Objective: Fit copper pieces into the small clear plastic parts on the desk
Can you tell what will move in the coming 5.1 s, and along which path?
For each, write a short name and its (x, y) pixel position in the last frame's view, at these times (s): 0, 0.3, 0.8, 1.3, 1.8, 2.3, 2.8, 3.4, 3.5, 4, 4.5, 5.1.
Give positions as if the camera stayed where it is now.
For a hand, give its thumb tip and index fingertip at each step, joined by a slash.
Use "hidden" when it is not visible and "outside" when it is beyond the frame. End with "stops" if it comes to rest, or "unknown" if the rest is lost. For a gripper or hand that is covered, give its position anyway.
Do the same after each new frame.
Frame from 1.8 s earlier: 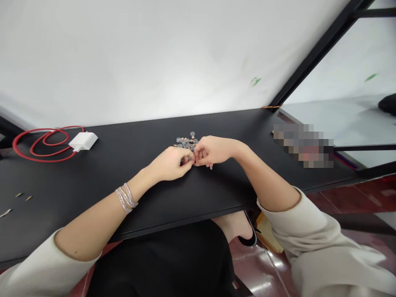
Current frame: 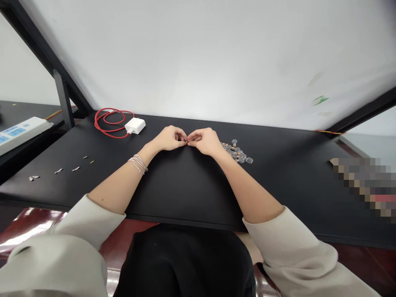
left hand: (186, 143)/(187, 142) (185, 144)/(188, 142) (184, 144)/(187, 141) (184, 144)/(186, 142) (187, 147)/(187, 142) (186, 145)/(186, 143) (183, 141)/(185, 140) (190, 137)/(193, 133) (202, 148)/(205, 144) (204, 152)/(204, 152) (208, 150)/(206, 154) (207, 156)/(205, 156)
right hand: (189, 144)/(186, 140) (194, 141)/(190, 138) (189, 144)/(188, 142) (187, 145)/(185, 143) (193, 145)/(188, 140) (190, 145)/(187, 140) (188, 143)/(185, 138) (235, 139)/(235, 139) (232, 142)/(231, 143) (218, 152)/(215, 151) (212, 152)/(209, 151) (220, 143)/(216, 143)

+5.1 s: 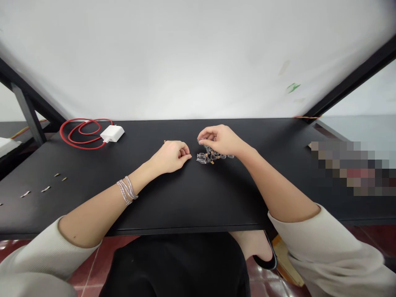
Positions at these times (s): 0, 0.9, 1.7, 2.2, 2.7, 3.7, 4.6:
left hand: (190, 156)/(188, 157) (189, 157)/(188, 157) (188, 155)/(188, 152) (197, 158)/(197, 159) (191, 154)/(192, 153) stops
right hand: (201, 142)/(198, 142) (198, 148)/(195, 144) (199, 152)/(198, 147) (203, 154)/(199, 150) (205, 151)/(202, 145) (197, 147)/(196, 145) (208, 136)/(206, 137)

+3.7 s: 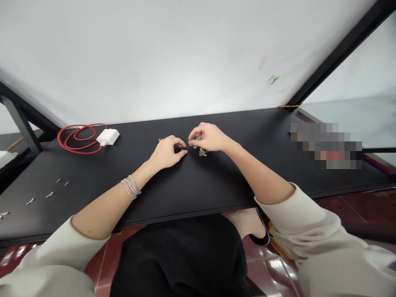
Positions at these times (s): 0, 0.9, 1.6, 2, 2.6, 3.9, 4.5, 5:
left hand: (185, 151)/(185, 148) (181, 151)/(185, 148) (178, 149)/(183, 146) (177, 147)/(179, 149) (172, 149)/(179, 145) (184, 144)/(181, 146) stops
right hand: (190, 143)/(190, 141) (199, 131)/(198, 132) (200, 138)/(197, 140) (198, 130)/(199, 137) (198, 137)/(197, 139) (184, 137)/(185, 138) (187, 140)/(185, 140) (196, 133)/(193, 133)

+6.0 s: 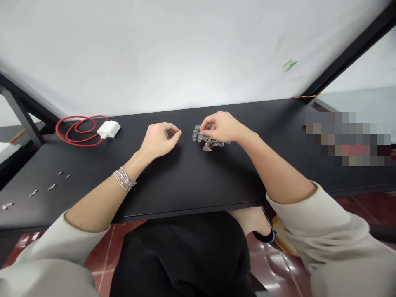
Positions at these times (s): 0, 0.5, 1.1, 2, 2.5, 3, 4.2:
small copper piece: hidden (176, 142) (166, 135) stops
left hand: (180, 133)/(179, 135) (175, 128)/(175, 131) (158, 135)/(159, 136) (154, 135)/(158, 136) (160, 135)/(161, 135) (158, 136)/(159, 137) (164, 136)/(161, 136)
right hand: (203, 135)/(201, 134) (196, 130)/(195, 129) (171, 139)/(164, 137) (168, 137)/(167, 137) (166, 136)/(165, 135) stops

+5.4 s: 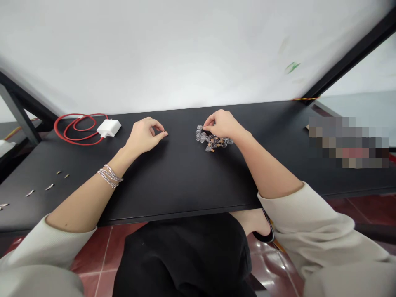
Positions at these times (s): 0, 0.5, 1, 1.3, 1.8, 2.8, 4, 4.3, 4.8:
small copper piece: (204, 128) (178, 132) (176, 133) (162, 140) (166, 136) (165, 134) hidden hidden hidden
small clear plastic part: hidden (177, 132) (163, 122) (162, 123) (161, 125) (161, 125) (190, 135) stops
left hand: (167, 134)/(163, 133) (179, 134)/(178, 132) (162, 123)/(160, 121) (160, 124)/(159, 123) (160, 125)/(158, 124) (159, 125)/(159, 125) (188, 136)/(189, 134) stops
right hand: (203, 128)/(204, 128) (181, 134)/(177, 135) (178, 134)/(178, 131) (166, 141)/(163, 141) (168, 135)/(165, 134) (166, 137)/(161, 132) (207, 114)/(205, 114) stops

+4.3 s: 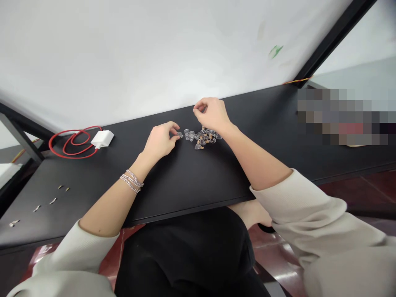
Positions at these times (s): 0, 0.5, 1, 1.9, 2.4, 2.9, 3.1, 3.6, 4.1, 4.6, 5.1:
left hand: (179, 138)/(180, 131) (179, 137)/(181, 133) (180, 138)/(183, 132) (180, 129)/(178, 128) (152, 125)/(150, 125) (152, 131)/(147, 130) (152, 129)/(147, 130) (152, 129)/(146, 128) (156, 132)/(147, 130) (152, 128)/(151, 126) (150, 132)/(151, 131)
right hand: (194, 110)/(192, 111) (196, 111)/(193, 112) (198, 118)/(202, 116) (173, 120)/(181, 125) (191, 113)/(195, 113) (193, 114)/(197, 111) (193, 114)/(197, 112) (194, 116)/(197, 114) stops

